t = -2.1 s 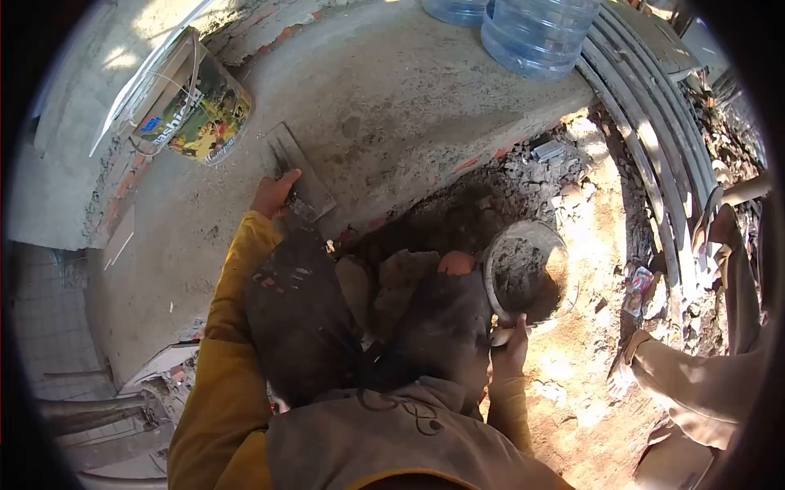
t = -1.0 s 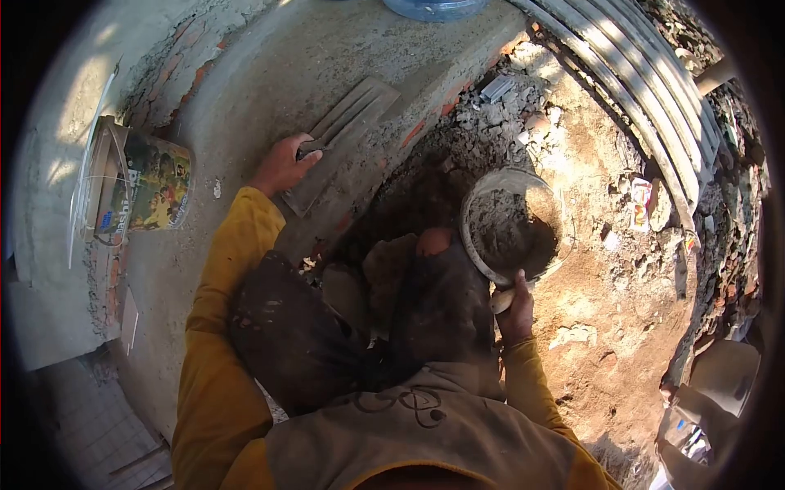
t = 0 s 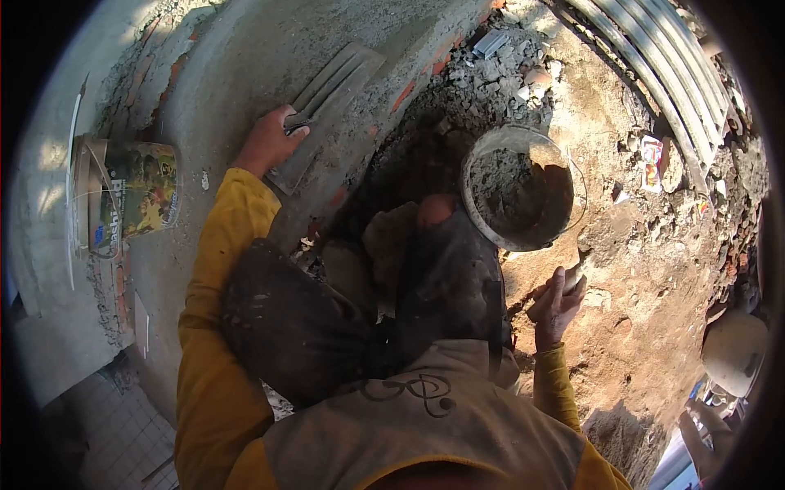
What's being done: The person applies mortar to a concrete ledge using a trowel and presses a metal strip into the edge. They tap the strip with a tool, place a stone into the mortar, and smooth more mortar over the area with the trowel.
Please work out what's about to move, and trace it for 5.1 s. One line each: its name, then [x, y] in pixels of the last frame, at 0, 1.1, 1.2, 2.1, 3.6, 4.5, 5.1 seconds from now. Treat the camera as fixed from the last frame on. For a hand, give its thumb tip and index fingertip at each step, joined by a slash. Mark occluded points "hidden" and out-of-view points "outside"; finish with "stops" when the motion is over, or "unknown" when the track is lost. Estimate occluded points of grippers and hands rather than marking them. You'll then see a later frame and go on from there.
long rectangular plastering float: [319, 111] [322, 111] [324, 110] [338, 127] [369, 126] [363, 125] [363, 130]
pointed trowel with wooden handle: [569, 251] [531, 207] [528, 208] [530, 211] [421, 149] [379, 138] [370, 142]
left hand: [305, 128]/[290, 109] [305, 131]/[290, 110] [306, 130]/[290, 108] [343, 171]/[330, 142] [381, 154]/[381, 147] [377, 161]/[365, 154] [357, 164]/[370, 158]
right hand: [559, 267]/[564, 271] [541, 232]/[547, 227] [539, 241]/[545, 232] [546, 239]/[558, 237] [419, 155]/[429, 152] [375, 128]/[366, 140] [367, 131]/[363, 147]

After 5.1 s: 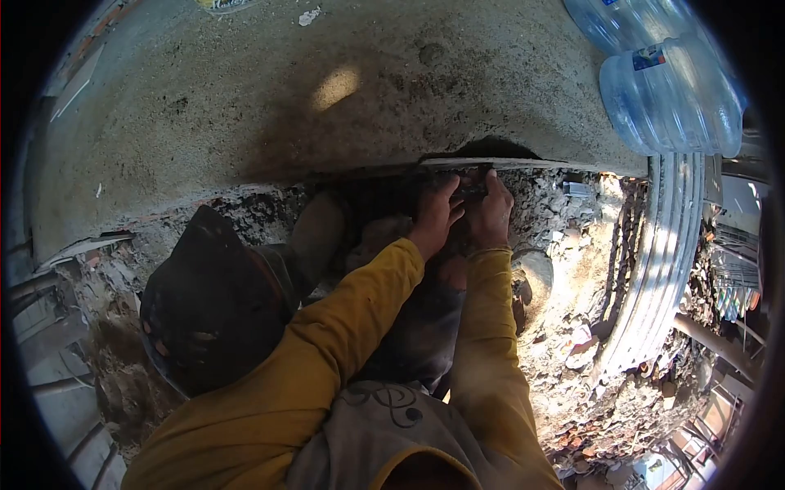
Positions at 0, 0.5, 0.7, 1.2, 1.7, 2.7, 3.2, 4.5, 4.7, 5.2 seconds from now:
pointed trowel with wooden handle: [483, 179] [488, 179] [505, 192] [513, 314] [520, 317] [518, 313] [520, 319] [519, 330] [520, 328] [525, 329]
left hand: [454, 177]/[458, 180] [451, 166]/[454, 167] [452, 164]/[457, 166] [445, 162]/[457, 164] stops
right hand: [493, 172]/[473, 173] [489, 173]/[478, 173] [515, 225]/[516, 218] [501, 343]/[515, 337] [515, 350]/[527, 349] [514, 345]/[518, 345] [514, 348]/[517, 349] [489, 359]/[496, 361] [491, 356]/[497, 358] [495, 357]/[503, 356]

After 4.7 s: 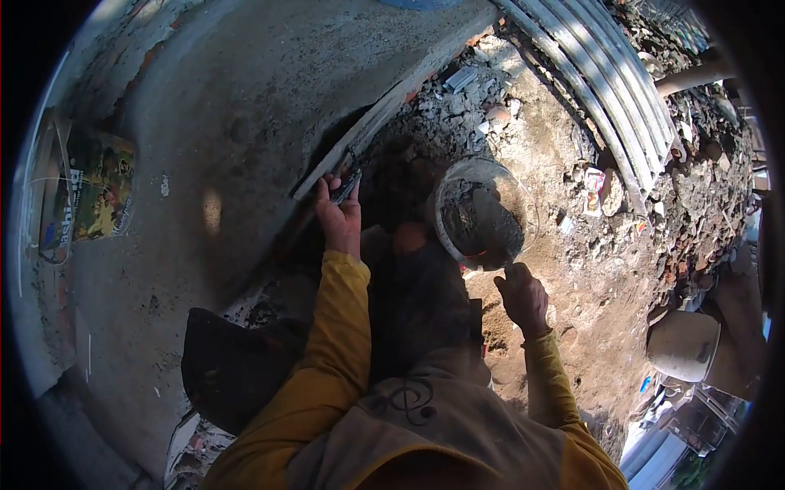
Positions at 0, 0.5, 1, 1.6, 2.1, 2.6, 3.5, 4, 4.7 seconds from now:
pointed trowel with wooden handle: [503, 234] [509, 230] [504, 232] [488, 227] [485, 225] [491, 229] [500, 221] [478, 235] [424, 109]
right hand: [498, 279]/[507, 276] [504, 276]/[511, 269] [512, 271]/[517, 266] [510, 257]/[512, 255] [506, 249]/[513, 244] [495, 261]/[502, 263] [516, 245]/[519, 248] [495, 253]/[501, 267] [454, 141]/[453, 136]

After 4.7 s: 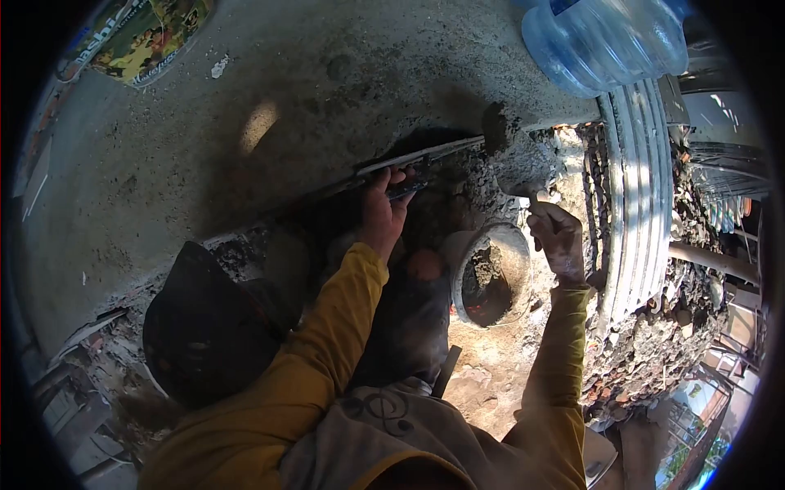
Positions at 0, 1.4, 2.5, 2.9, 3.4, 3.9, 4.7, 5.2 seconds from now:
pointed trowel with wooden handle: [521, 175] [500, 281] [530, 162] [475, 141] [475, 136] [479, 133] [527, 188] [471, 170]
right hand: [529, 218]/[528, 212] [507, 305]/[513, 306] [525, 208]/[542, 196] [506, 182]/[512, 167] [517, 160]/[518, 157] [522, 159]/[525, 157] [522, 230]/[501, 238] [472, 184]/[452, 184]

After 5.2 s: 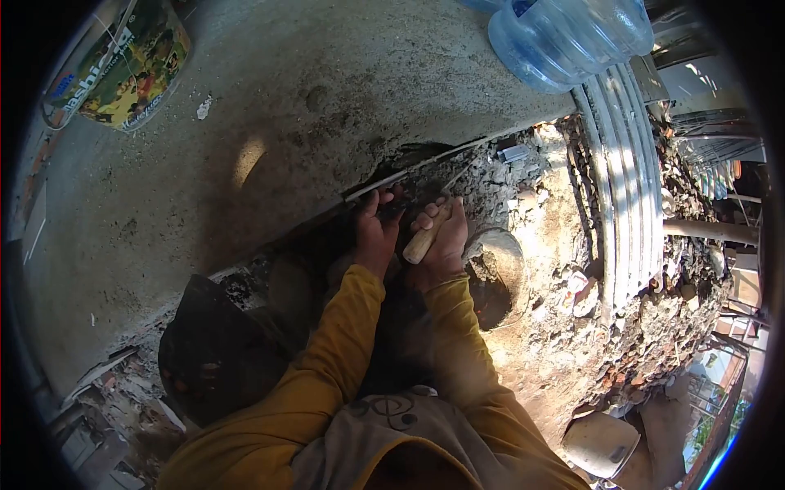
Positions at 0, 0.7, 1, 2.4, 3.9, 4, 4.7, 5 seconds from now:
pointed trowel with wooden handle: [454, 183] [441, 176] [439, 174] [489, 280] [459, 149] [451, 151] [453, 142] [464, 135]
right hand: [456, 195]/[437, 198] [440, 191]/[423, 197] [440, 192]/[422, 200] [499, 299]/[504, 304] [490, 177]/[497, 165] [492, 179]/[497, 166] [498, 168]/[501, 157] [492, 182]/[502, 179]

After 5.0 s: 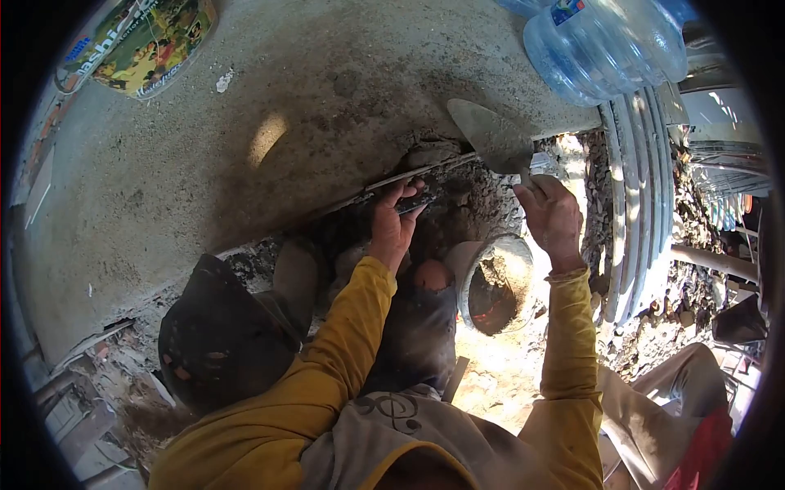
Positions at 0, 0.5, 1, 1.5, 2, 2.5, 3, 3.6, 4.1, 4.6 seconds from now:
long rectangular plastering float: [427, 170] [407, 178] [392, 183] [430, 169] [431, 168] [437, 167] [429, 169] stops
pointed trowel with wooden handle: [494, 138] [441, 174] [431, 193] [532, 283] [496, 295] [499, 307] [521, 251] [497, 136] [497, 154] [500, 148]
right hand: [518, 189]/[527, 187] [464, 215]/[474, 217] [458, 232]/[469, 242] [545, 314]/[549, 321] [494, 324]/[501, 327] [507, 331]/[503, 337] [537, 279]/[528, 295] [522, 176]/[533, 166] [524, 196]/[533, 188] [539, 198]/[547, 195]

